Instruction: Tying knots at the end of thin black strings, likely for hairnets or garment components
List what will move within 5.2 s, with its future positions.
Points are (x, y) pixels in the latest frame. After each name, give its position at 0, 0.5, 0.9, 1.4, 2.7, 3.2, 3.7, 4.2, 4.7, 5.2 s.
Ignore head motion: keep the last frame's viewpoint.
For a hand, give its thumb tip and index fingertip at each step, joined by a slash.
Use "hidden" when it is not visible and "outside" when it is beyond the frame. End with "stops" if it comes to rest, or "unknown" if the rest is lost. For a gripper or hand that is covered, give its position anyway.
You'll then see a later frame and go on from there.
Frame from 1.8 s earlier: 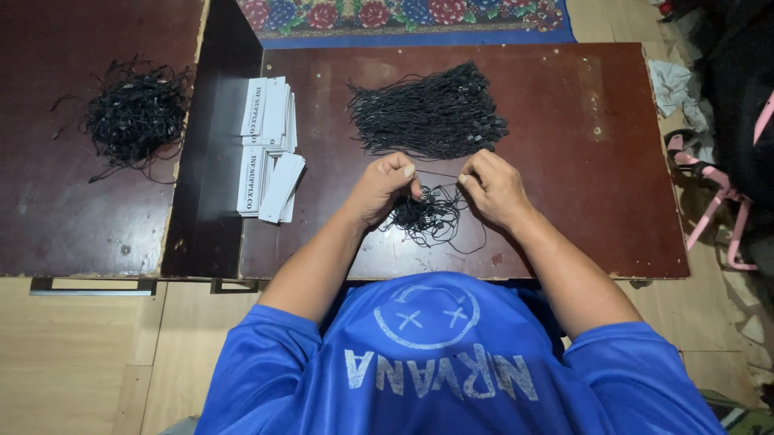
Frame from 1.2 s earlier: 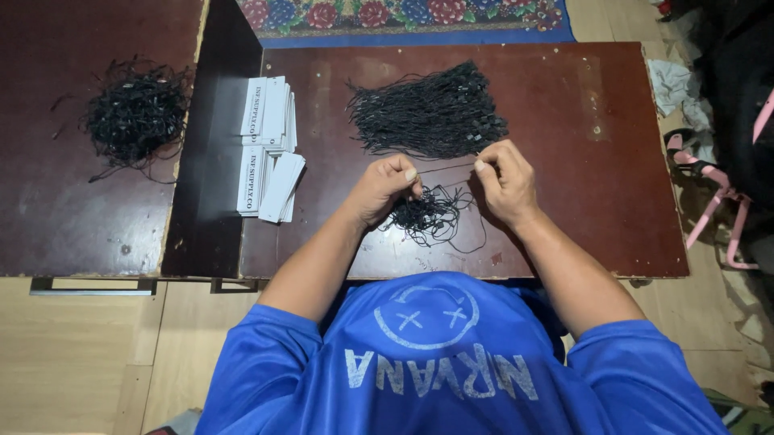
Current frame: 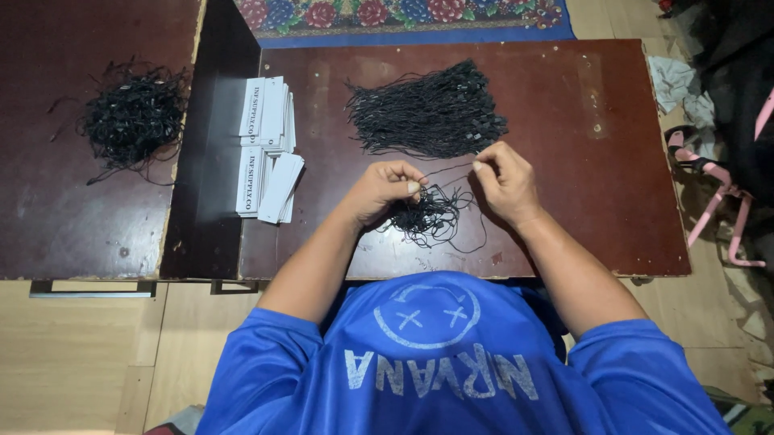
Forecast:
thin black string: (447, 169) (442, 171) (444, 171) (448, 168) (447, 164) (450, 163) (438, 189) (439, 186) (440, 186) (433, 182)
left hand: (421, 186)/(425, 179) (418, 178)/(418, 178) (420, 184)/(423, 181) (418, 185)/(422, 181) (416, 180)/(418, 180) (417, 184)/(422, 178) (433, 198)/(439, 195) (434, 192)/(439, 189) (432, 189)/(438, 181) (415, 183)/(425, 174)
right hand: (478, 161)/(478, 159) (469, 167)/(461, 164) (475, 165)/(465, 159) (478, 162)/(469, 157) (483, 155)/(479, 149) (487, 152)/(484, 150) (439, 198)/(435, 167) (438, 194)/(438, 190) (444, 186)/(440, 187) (450, 179)/(446, 179)

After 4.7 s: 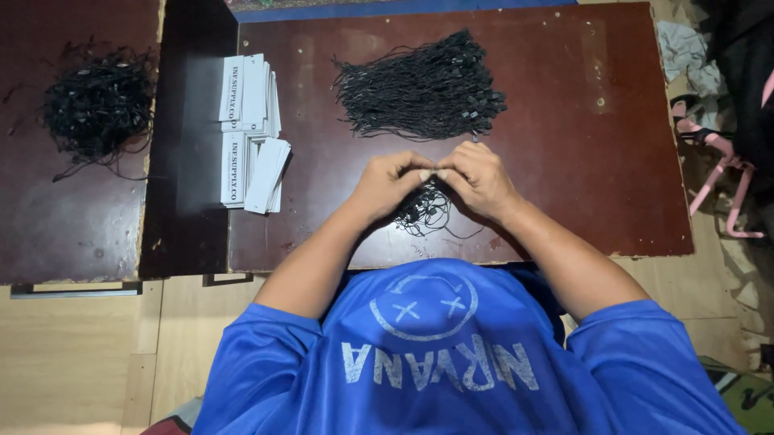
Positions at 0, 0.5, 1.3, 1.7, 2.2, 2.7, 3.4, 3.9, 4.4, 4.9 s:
thin black string: (435, 169) (428, 165) (429, 165) (427, 156) (416, 151) (417, 147) (420, 143) stops
left hand: (427, 172)/(434, 164) (409, 165)/(420, 155) (414, 158)/(412, 165) (405, 149)/(407, 157) (350, 119)/(353, 129) (364, 140)/(352, 142) (357, 136)/(348, 138) (362, 147)/(365, 142) (405, 156)/(409, 150) (417, 174)/(410, 173)
right hand: (440, 168)/(436, 170) (446, 161)/(442, 161) (446, 161)/(444, 163) (453, 159)/(451, 159) (476, 141)/(476, 142) (471, 151)/(474, 143) (492, 131)/(491, 125) (483, 147)/(474, 144) (456, 160)/(447, 153) (456, 162)/(449, 153)

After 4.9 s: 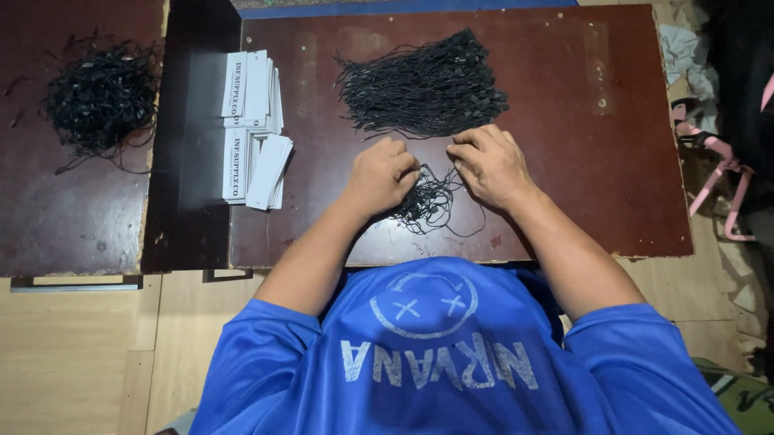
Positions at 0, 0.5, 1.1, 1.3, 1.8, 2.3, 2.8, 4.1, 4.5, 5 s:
left hand: (419, 172)/(412, 171) (424, 174)/(410, 174) (432, 164)/(426, 162) (438, 168)/(434, 168) (430, 188)/(420, 169) (423, 162)/(419, 161) (423, 176)/(419, 168) (430, 184)/(432, 165) (426, 176)/(428, 160) (426, 173)/(426, 169)
right hand: (457, 161)/(450, 151) (453, 157)/(444, 154) (439, 173)/(436, 160) (436, 174)/(437, 164) (440, 171)/(447, 169) (448, 159)/(449, 162) (461, 149)/(460, 155) (438, 177)/(434, 177) (442, 171)/(443, 173) (441, 171)/(442, 174)

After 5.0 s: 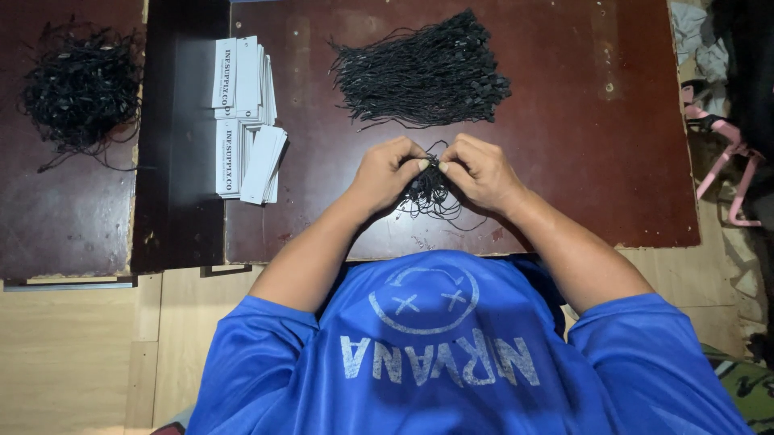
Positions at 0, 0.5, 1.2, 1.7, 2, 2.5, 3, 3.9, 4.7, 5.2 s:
left hand: (425, 163)/(425, 159) (422, 158)/(424, 160) (431, 174)/(429, 166) (429, 169)/(427, 167) (428, 168)/(425, 164) (432, 177)/(430, 168) (431, 169)/(429, 161) (420, 160)/(418, 163) (431, 175)/(430, 170) (426, 173)/(425, 170)
right hand: (441, 161)/(442, 164) (445, 157)/(443, 160) (443, 161)/(441, 162) (441, 163)/(439, 162) (438, 168)/(433, 164) (441, 165)/(438, 166) (439, 168)/(432, 160) (483, 127)/(479, 129) (440, 169)/(439, 169) (493, 120)/(487, 114)

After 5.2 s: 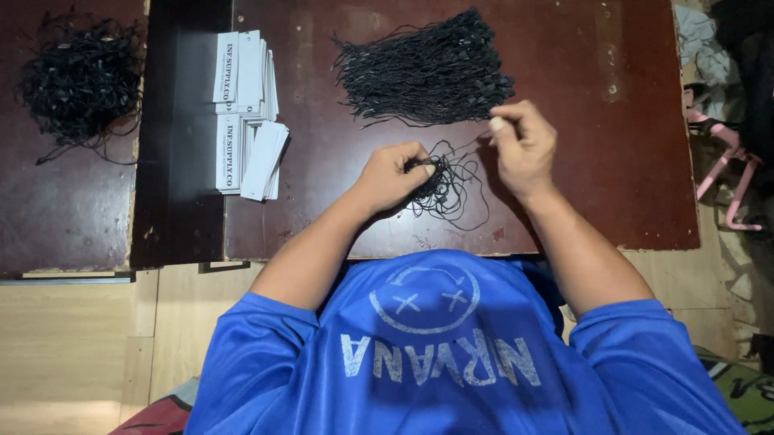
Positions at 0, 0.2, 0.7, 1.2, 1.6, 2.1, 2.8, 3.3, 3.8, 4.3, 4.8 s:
right hand: (497, 118)/(492, 113) (469, 139)/(462, 134) (445, 164)/(442, 163) (447, 162)/(443, 161) (448, 160)/(441, 156) (457, 149)/(450, 145) (445, 164)/(442, 160) (444, 162)/(436, 153) (487, 127)/(482, 124) (507, 116)/(503, 109) (486, 129)/(478, 121)

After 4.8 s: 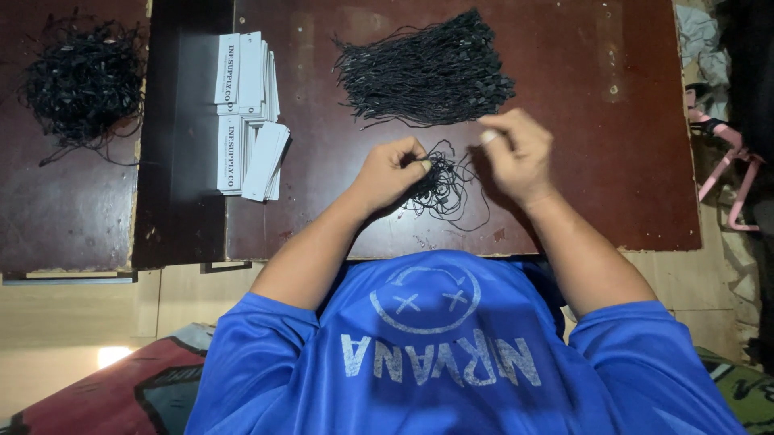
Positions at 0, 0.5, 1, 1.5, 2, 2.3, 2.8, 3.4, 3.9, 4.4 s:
left hand: (426, 165)/(425, 163) (435, 177)/(432, 168) (433, 172)/(431, 166) (430, 171)/(427, 169) (422, 170)/(423, 171) (424, 169)/(424, 168) (426, 167)/(427, 168) (435, 176)/(432, 166) (433, 170)/(430, 167) (435, 180)/(433, 165)
right hand: (486, 129)/(479, 122) (442, 168)/(439, 166) (440, 170)/(436, 166) (458, 152)/(450, 144) (519, 111)/(518, 101) (531, 104)/(531, 95) (492, 125)/(485, 117) (444, 168)/(439, 166) stops

